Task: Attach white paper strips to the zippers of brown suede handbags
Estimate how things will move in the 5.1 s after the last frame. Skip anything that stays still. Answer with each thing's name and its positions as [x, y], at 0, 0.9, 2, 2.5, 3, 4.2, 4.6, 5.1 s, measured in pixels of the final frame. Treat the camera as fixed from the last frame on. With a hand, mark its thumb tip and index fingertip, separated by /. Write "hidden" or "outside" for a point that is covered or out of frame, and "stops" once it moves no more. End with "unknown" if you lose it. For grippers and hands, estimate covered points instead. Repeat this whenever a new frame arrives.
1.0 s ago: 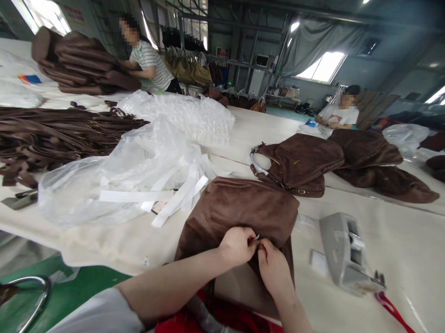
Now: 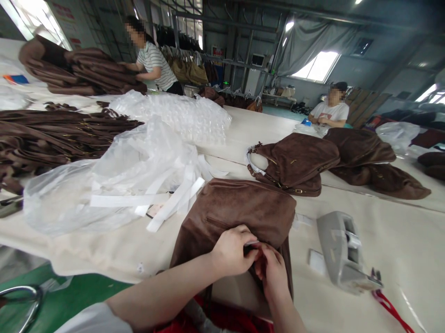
left hand: [253, 249]/[258, 244] [256, 250]/[260, 245] [252, 244]/[252, 248] [252, 244]/[252, 246] [251, 247]/[253, 249] [252, 245]/[257, 252] [252, 249]/[259, 250] [255, 249]/[255, 256]
right hand: [262, 245]/[256, 250] [262, 245]/[260, 251] [378, 267]/[376, 274] [380, 291]/[378, 290] unknown

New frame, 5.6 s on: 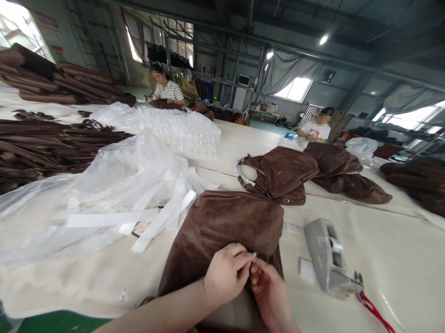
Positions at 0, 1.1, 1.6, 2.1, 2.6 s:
brown suede handbag: [226, 233] [237, 231] [237, 230] stops
left hand: [248, 263]/[257, 262] [249, 252]/[250, 241] [249, 245]/[248, 245] [249, 253]/[248, 246] [252, 245]/[251, 243]
right hand: [260, 261]/[256, 267] [244, 263]/[240, 256] [255, 256]/[252, 258] [253, 256]/[252, 255] [255, 260]/[254, 257]

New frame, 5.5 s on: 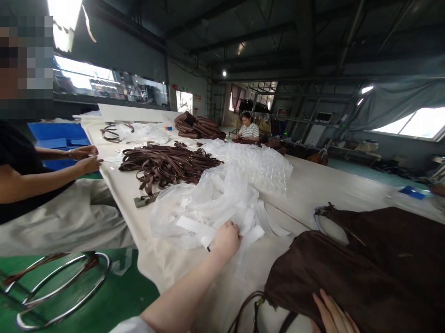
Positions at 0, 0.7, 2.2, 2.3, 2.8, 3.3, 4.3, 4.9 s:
brown suede handbag: hidden [375, 328] [347, 321] [347, 321] [352, 318] [364, 328] outside outside
long white paper strip: [233, 236] outside outside outside outside outside outside outside
left hand: [240, 237]/[238, 236] [279, 329]/[271, 320] outside outside outside [253, 323]/[231, 331] [265, 310]/[247, 318] [263, 317]/[250, 321]

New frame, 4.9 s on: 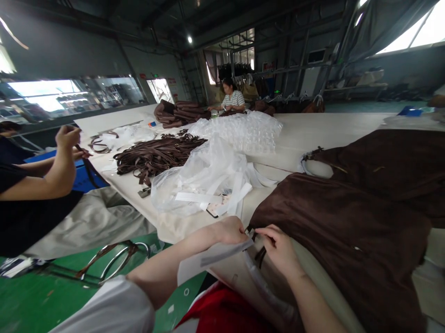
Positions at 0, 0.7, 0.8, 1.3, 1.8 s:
long white paper strip: [214, 256] [219, 261] [219, 260] [224, 259] [226, 264]
left hand: [247, 239]/[238, 244] [252, 236]/[245, 246] [250, 235]/[243, 245] [251, 230]/[246, 240] [256, 228]/[254, 235]
right hand: [265, 239]/[254, 233] [260, 234]/[261, 238] [259, 232]/[261, 238] [263, 232]/[262, 235] [259, 231]/[262, 241]

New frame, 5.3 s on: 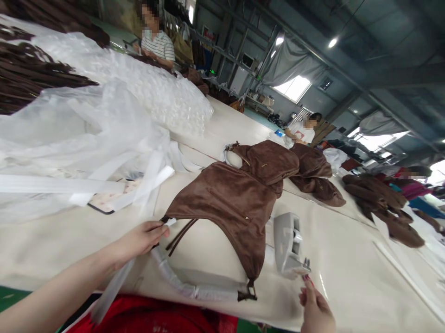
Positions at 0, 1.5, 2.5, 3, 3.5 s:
brown suede handbag: [226, 205] [236, 207] stops
long white paper strip: [120, 279] [118, 290] [170, 235] [166, 235] [128, 307]
left hand: [174, 224]/[168, 237] [172, 230]/[162, 243] [160, 253]/[168, 238] [160, 257]/[167, 243] [172, 235]/[168, 244]
right hand: [307, 279]/[305, 286] [164, 237]/[163, 242] [177, 222]/[176, 247] [170, 232]/[171, 243] [174, 236]/[172, 241]

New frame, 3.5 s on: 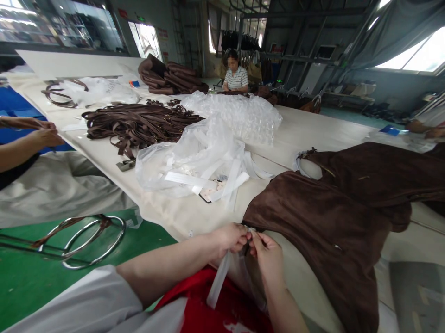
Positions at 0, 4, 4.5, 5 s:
brown suede handbag: [321, 224] [289, 198] stops
long white paper strip: [222, 274] [268, 224] stops
long white paper strip: [187, 179] [172, 176] [248, 201] [266, 258]
left hand: [250, 231]/[248, 237] [197, 179]/[198, 176] [236, 212]/[240, 211] [265, 226]/[266, 240]

